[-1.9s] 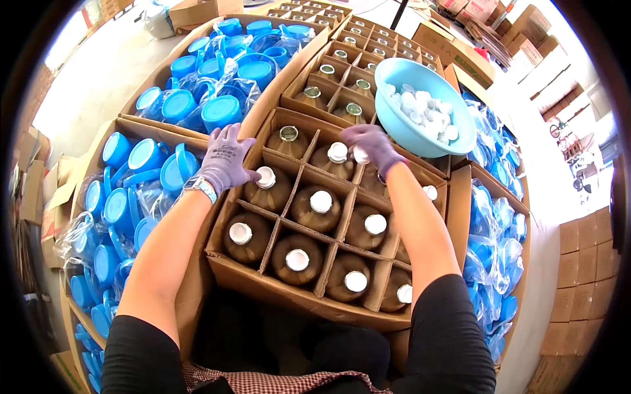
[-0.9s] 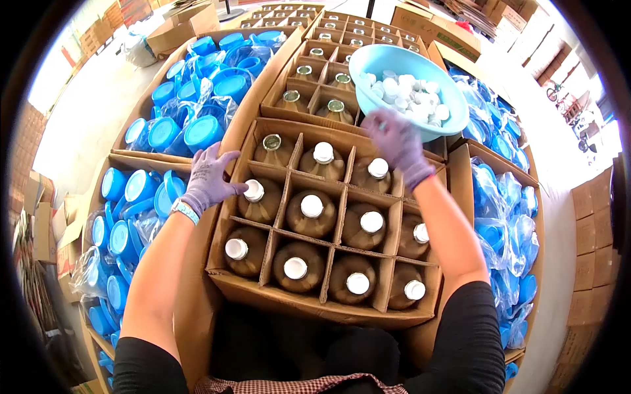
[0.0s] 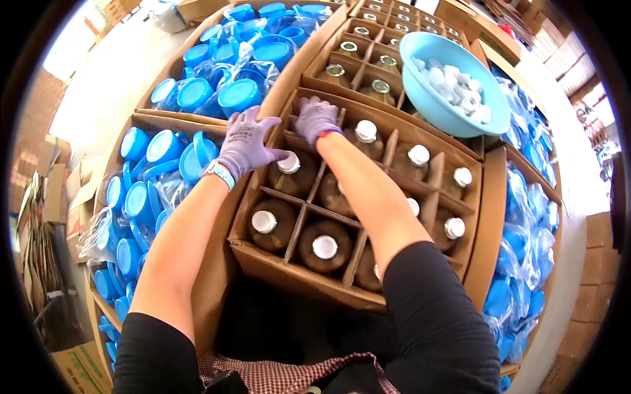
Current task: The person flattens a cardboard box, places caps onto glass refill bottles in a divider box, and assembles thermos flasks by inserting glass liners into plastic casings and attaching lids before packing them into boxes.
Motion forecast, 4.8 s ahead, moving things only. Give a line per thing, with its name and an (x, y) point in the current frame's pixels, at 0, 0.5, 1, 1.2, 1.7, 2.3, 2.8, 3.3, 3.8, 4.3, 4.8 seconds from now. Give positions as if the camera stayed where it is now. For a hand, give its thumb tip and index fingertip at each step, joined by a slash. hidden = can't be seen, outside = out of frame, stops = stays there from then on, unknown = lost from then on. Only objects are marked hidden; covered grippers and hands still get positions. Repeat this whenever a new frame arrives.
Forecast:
white bottle cap: (385, 86) (312, 111) stops
blue thermos cup lid: hidden hidden hidden (158, 341) (158, 341) (158, 341) (135, 323) (206, 85) (235, 92) stops
left hand: (284, 155)/(276, 118) (279, 153)/(271, 114) (193, 325)/(188, 306) (194, 356)/(197, 340) (253, 307)/(255, 301) (210, 344)/(213, 328) (140, 346)/(123, 310) (219, 110)/(191, 62) (165, 204)/(159, 147) (150, 319)/(151, 309) unknown
right hand: (291, 119)/(306, 105) (408, 382)/(416, 366) outside outside (420, 348)/(407, 340) (417, 351)/(403, 345) (423, 348)/(424, 332) (412, 359)/(423, 344) (408, 352)/(412, 336) (407, 362)/(413, 343) outside

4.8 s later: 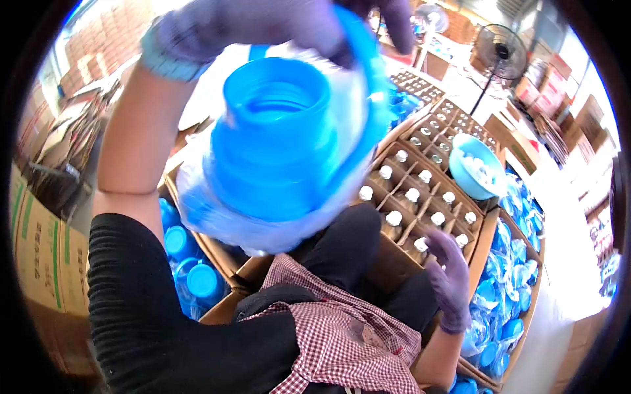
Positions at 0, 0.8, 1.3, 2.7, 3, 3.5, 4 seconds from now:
blue thermos casing in plastic bag: (266, 202) (381, 287) (387, 254) (422, 253) (417, 261) (422, 258) (424, 258)
blue thermos shoulder piece: (276, 128) (391, 181) (409, 191) (449, 214) (447, 216) (450, 215) (453, 217)
left hand: (350, 68)/(386, 50) (441, 273)/(461, 273) (410, 323)/(437, 311) (423, 203)/(432, 202) (425, 233)/(442, 219) (429, 222)/(446, 213) (426, 208)/(439, 217)
right hand: (431, 262)/(437, 233) (380, 326)/(423, 292) (372, 324)/(401, 297) (453, 239)/(465, 218) (468, 250)/(460, 240) (469, 249)/(454, 242) (464, 247)/(458, 239)

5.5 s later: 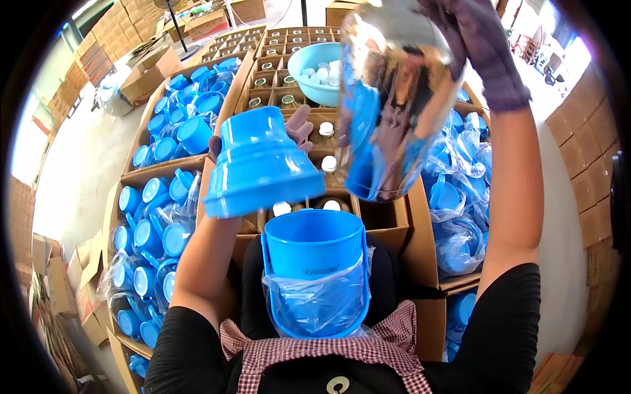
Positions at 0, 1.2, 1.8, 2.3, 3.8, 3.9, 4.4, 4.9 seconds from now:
blue thermos casing in plastic bag: (315, 276) (317, 279) (317, 281) (314, 280) outside outside outside (295, 391)
blue thermos shoulder piece: (260, 165) (314, 194) (314, 195) (310, 198) (264, 360) (289, 346) (335, 370) (341, 353)
silver glass liner with white cap: (392, 103) hidden hidden (308, 164) (277, 323) (324, 278) hidden hidden
left hand: (234, 131)/(271, 122) (291, 169)/(323, 169) (295, 177)/(322, 170) (298, 177)/(309, 176) (248, 301)/(276, 230) (247, 350)/(232, 266) (293, 389)/(282, 313) outside/(283, 333)
right hand: outside (346, 153)/(337, 145) (299, 204)/(314, 142) (313, 202)/(317, 139) outside/(184, 346) (282, 346)/(260, 287) (327, 389)/(312, 341) (343, 324)/(338, 272)

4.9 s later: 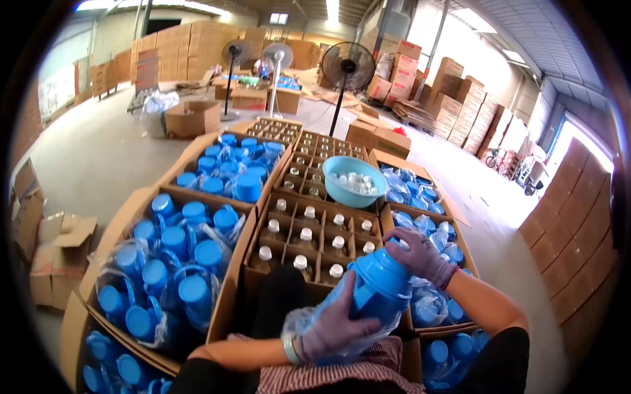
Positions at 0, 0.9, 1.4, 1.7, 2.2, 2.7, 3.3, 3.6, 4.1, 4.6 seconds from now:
blue thermos casing in plastic bag: (350, 317) (348, 310) (353, 315) (348, 317) (344, 316) (314, 259) (324, 255) (331, 264) (333, 268) (326, 278)
blue thermos shoulder piece: (385, 271) (387, 267) (385, 268) (382, 268) (375, 267) (259, 206) (270, 205) (273, 213) (274, 214) (297, 207)
silver glass liner with white cap: hidden hidden hidden (398, 251) (392, 246) hidden hidden hidden hidden (286, 174)
left hand: (371, 322)/(352, 271) (371, 308)/(356, 268) (358, 284)/(346, 256) (336, 304)/(344, 263) (323, 304)/(312, 253) (229, 244)/(258, 235) (250, 245)/(265, 265) (257, 257)/(268, 275) (254, 253)/(266, 275) (258, 255)/(269, 268)
right hand: (387, 254)/(384, 235) (386, 258)/(391, 239) (385, 249)/(384, 237) (387, 272)/(382, 236) (403, 285)/(410, 229) (372, 295)/(383, 278) (361, 307)/(362, 292) (364, 307)/(364, 293) (362, 310)/(361, 298) (403, 297)/(400, 288)

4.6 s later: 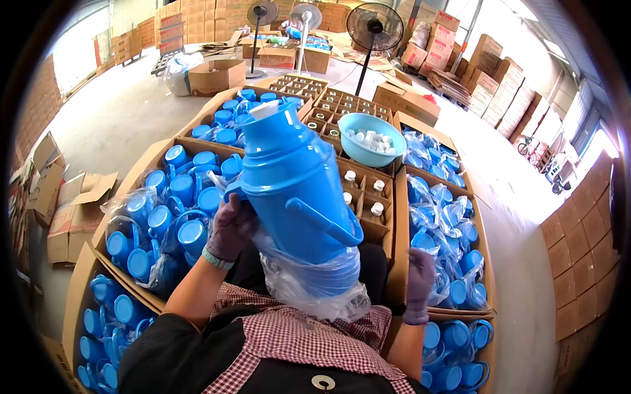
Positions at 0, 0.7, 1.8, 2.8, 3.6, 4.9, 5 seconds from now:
blue thermos casing in plastic bag: (308, 227) (326, 278) (244, 216) (177, 278) stops
blue thermos shoulder piece: (276, 146) (351, 307) (305, 221) (164, 282) hidden hidden hidden
silver glass liner with white cap: (265, 112) (359, 316) hidden (163, 281) hidden hidden hidden
blue thermos cup lid: hidden hidden hidden (134, 262) (181, 281) (173, 279) (173, 279)
blue thermos casing in plastic bag: hidden hidden (155, 274) (155, 274) (155, 274) (142, 257) (132, 245)
blue thermos shoulder piece: hidden hidden hidden hidden (140, 258) (129, 256) (115, 244)
left hand: (230, 192)/(243, 207) (273, 244)/(298, 225) (151, 240)/(150, 218) (138, 260)/(140, 259) (177, 286)/(169, 254) (125, 233)/(123, 230) (111, 213)/(109, 210)
right hand: (394, 264)/(393, 253) (371, 328)/(401, 278) (288, 234)/(340, 132) (178, 306)/(172, 291) (206, 292)/(202, 286) (210, 288)/(205, 285) (211, 288)/(205, 283)

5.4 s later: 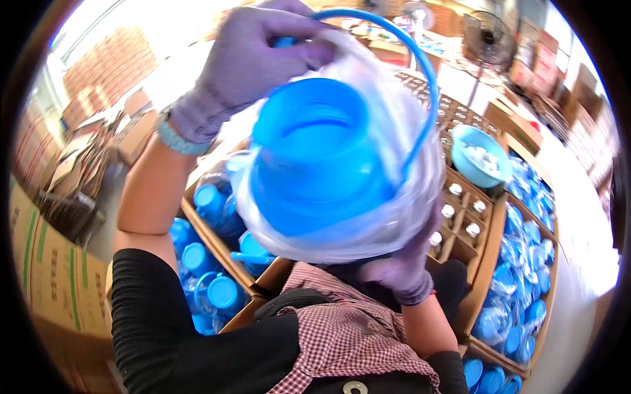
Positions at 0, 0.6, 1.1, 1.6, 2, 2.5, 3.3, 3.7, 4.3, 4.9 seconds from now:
blue thermos casing in plastic bag: (340, 187) (418, 265) (428, 244) (442, 216) (440, 224) (439, 225) (436, 231) (435, 230) (443, 220) (455, 222)
blue thermos shoulder piece: (315, 148) (449, 205) (458, 195) (453, 187) (453, 192) (453, 194) (455, 194) (453, 192) (454, 191) (437, 164)
left hand: (314, 60)/(332, 38) (390, 294)/(416, 300) (415, 208)/(425, 197) (425, 198)/(439, 194) (421, 181)/(431, 191) (424, 190)/(431, 185) (417, 220)/(427, 223) (417, 196)/(415, 203) (418, 174)/(424, 180) (430, 149)/(435, 156)
right hand: (355, 268)/(421, 177) (403, 324)/(430, 295) (434, 224)/(445, 202) (476, 225)/(469, 216) (471, 229)/(467, 209) (477, 217)/(466, 208) (481, 229)/(473, 215) (474, 223)/(476, 210) (471, 214)/(479, 196) (479, 179)/(475, 162)

